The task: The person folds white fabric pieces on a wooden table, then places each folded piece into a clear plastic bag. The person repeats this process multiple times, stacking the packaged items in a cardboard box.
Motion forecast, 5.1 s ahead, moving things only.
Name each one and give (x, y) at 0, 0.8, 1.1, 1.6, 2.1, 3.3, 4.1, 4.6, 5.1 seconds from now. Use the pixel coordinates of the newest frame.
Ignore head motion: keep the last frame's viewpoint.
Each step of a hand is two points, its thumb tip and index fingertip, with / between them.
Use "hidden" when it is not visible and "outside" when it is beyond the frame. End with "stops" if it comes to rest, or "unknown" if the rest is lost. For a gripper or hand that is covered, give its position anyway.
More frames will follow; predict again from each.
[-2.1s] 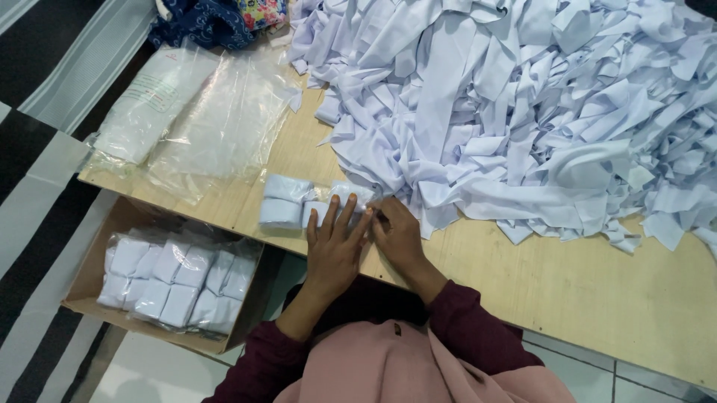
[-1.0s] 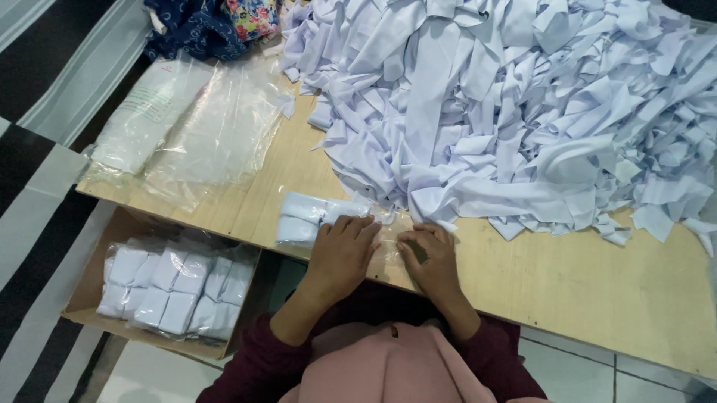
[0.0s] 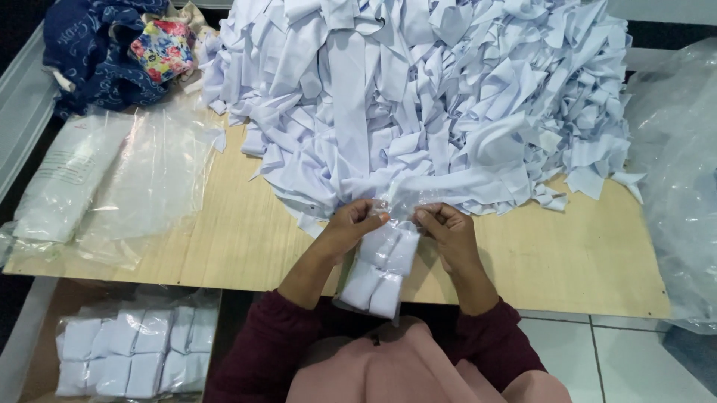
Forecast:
clear packet of folded white fabric: (381, 264) (384, 260) (386, 260) (387, 257) (389, 255) (392, 257) (381, 234) (222, 264) (146, 372)
left hand: (388, 217)/(385, 207) (376, 199)/(377, 202) (373, 193)/(377, 184) (370, 199)/(382, 182) (373, 188)/(385, 187) (371, 190)/(375, 176) (339, 269)/(320, 240) (191, 322)/(161, 301) outside
right hand: (419, 212)/(419, 210) (428, 206)/(440, 188) (431, 204)/(437, 199) (432, 206)/(436, 193) (435, 205)/(436, 189) (424, 210)/(427, 208) (427, 200)/(435, 201) (267, 207)/(271, 205) (169, 326)/(163, 322)

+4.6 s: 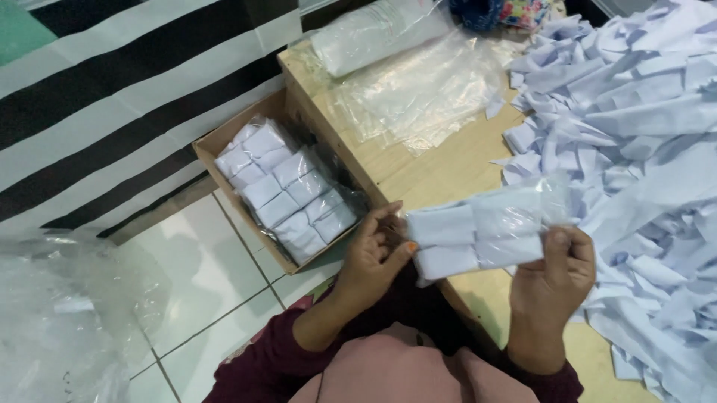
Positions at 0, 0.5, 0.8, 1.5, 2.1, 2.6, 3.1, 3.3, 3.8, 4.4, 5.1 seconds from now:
clear packet of folded white fabric: (479, 234) (298, 220) (309, 231) (313, 214) stops
empty clear plastic bag: hidden hidden hidden hidden (445, 111) (463, 109) (469, 134) (476, 143) (583, 248) (629, 391) outside
tapered white fabric piece: hidden hidden hidden hidden hidden hidden hidden hidden hidden (571, 292) outside
left hand: (413, 247)/(401, 206) (265, 244)/(253, 222) (280, 248)/(273, 238) (304, 188)/(302, 180) (393, 118)/(372, 109) (400, 106)/(392, 104) (423, 175)/(414, 136) (429, 178)/(427, 139) (463, 221)/(459, 182) (538, 252)/(544, 241) outside
right hand: (559, 233)/(561, 233) (339, 206)/(336, 198) (344, 213)/(345, 203) (339, 191)/(336, 172) (391, 148)/(394, 139) (420, 136)/(419, 134) (476, 132)/(485, 115) (468, 147)/(469, 129) (587, 231)/(590, 226) (545, 379)/(556, 361) outside

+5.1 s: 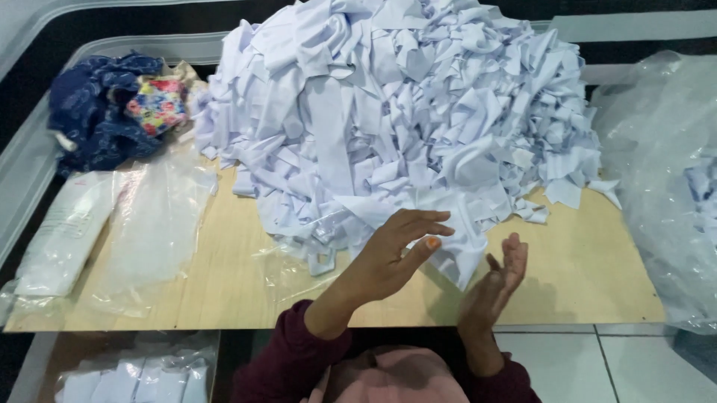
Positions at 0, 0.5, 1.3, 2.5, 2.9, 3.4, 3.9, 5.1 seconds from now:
tapered white fabric piece: (443, 241) (438, 250) (454, 265) (442, 288) (452, 276) (448, 281) (456, 283) (472, 246)
left hand: (439, 238)/(450, 233) (335, 253)/(336, 236) (424, 236)/(427, 243) (369, 292)/(378, 277) (384, 299)/(382, 267) (390, 303)/(381, 262) (394, 309)/(379, 261) (302, 156)/(301, 154)
right hand: (500, 276)/(525, 246) (472, 260)/(486, 247) (469, 274)/(483, 266) (552, 288)/(566, 274) (634, 296)/(628, 269) (542, 274)/(550, 294) (538, 271)/(543, 270) (479, 248)/(487, 245)

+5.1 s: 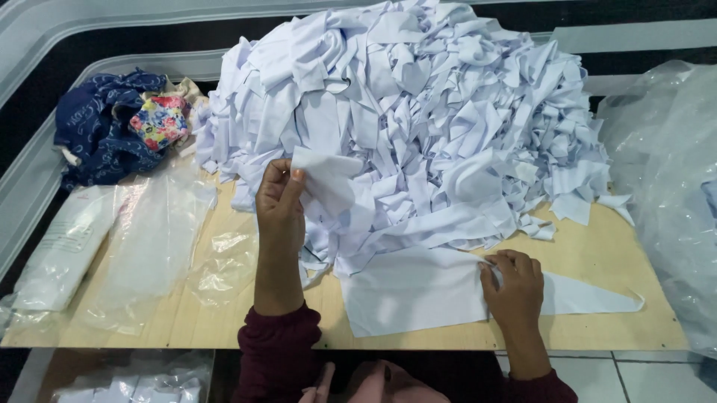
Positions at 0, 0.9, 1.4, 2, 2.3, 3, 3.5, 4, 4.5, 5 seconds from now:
long white fabric strip: (330, 185) (385, 318) (451, 352) (462, 295) (457, 295) (465, 291) (456, 292) (448, 291) (450, 290) (472, 285)
left hand: (297, 171)/(296, 169) (318, 321)/(331, 319) (350, 335)/(346, 335) (368, 296)/(363, 281) (344, 298)/(348, 280) (346, 294)/(355, 276) (355, 296)/(358, 276) (375, 293)/(377, 289) (369, 272)/(367, 258) (399, 299)/(404, 288)
right hand: (482, 264)/(490, 261) (425, 338)/(428, 319) (603, 370)/(606, 359) (601, 307)/(616, 279) (569, 329)/(584, 322) (625, 280)/(628, 272) (550, 284)/(554, 284) (499, 279)/(505, 280) (515, 261)/(516, 253) (716, 279)/outside

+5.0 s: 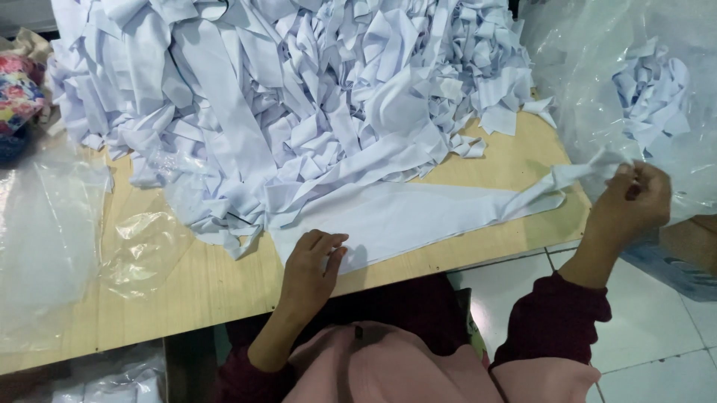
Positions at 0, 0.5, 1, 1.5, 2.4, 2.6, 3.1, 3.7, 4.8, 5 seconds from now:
tapered white fabric piece: (414, 194) (414, 194) (414, 194) (414, 194) (414, 194) (414, 194) (414, 194) (414, 194) (400, 212) (397, 211)
long white fabric strip: (414, 218) (400, 211) (394, 213) (391, 216) (384, 229) (381, 233) (372, 233) (367, 232) (391, 237) (389, 236)
left hand: (341, 248)/(345, 236) (337, 246)/(334, 244) (338, 221)/(338, 218) (282, 241)/(294, 222) (268, 259)/(277, 262) (263, 267)/(274, 272) (259, 260)/(256, 256) (257, 255)/(242, 260) (295, 256)/(288, 249) (296, 259)/(290, 249)
right hand: (629, 166)/(634, 164) (490, 198)/(490, 186) (440, 212)/(441, 212) (477, 204)/(481, 195) (490, 204)/(495, 192) (490, 202)/(497, 187) (461, 203)/(475, 206) (466, 206)/(474, 210) (509, 200)/(510, 205) (500, 203)/(505, 207)

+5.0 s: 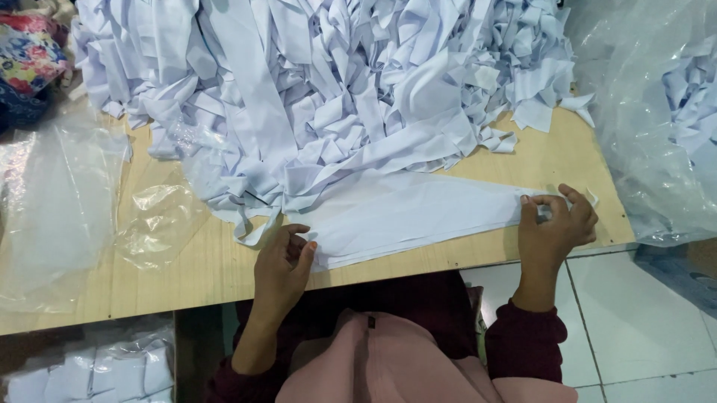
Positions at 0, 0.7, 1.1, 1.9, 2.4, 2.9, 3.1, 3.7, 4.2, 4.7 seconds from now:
tapered white fabric piece: (420, 201) (422, 205) (421, 202) (398, 198) (396, 198) (393, 207) (389, 205) (392, 227) (389, 225) (386, 231)
long white fabric strip: (409, 227) (415, 230) (414, 229) (387, 226) (385, 226) (382, 233) (378, 232) (380, 254) (378, 255) (374, 259)
left hand: (314, 242)/(308, 232) (319, 254)/(311, 240) (317, 252)/(315, 242) (308, 196)/(306, 175) (300, 181)/(301, 170) (282, 223)/(293, 222) (284, 235)/(295, 225) (315, 270)/(316, 259) (316, 254)/(309, 244) (309, 250)/(306, 249)
right hand: (526, 202)/(532, 207) (580, 200)/(581, 203) (540, 198)/(541, 193) (440, 181)/(443, 175) (441, 179)/(438, 175) (454, 195)/(441, 193) (463, 195)/(448, 194) (430, 237)/(426, 223) (414, 227)/(416, 219) (419, 221)/(418, 221)

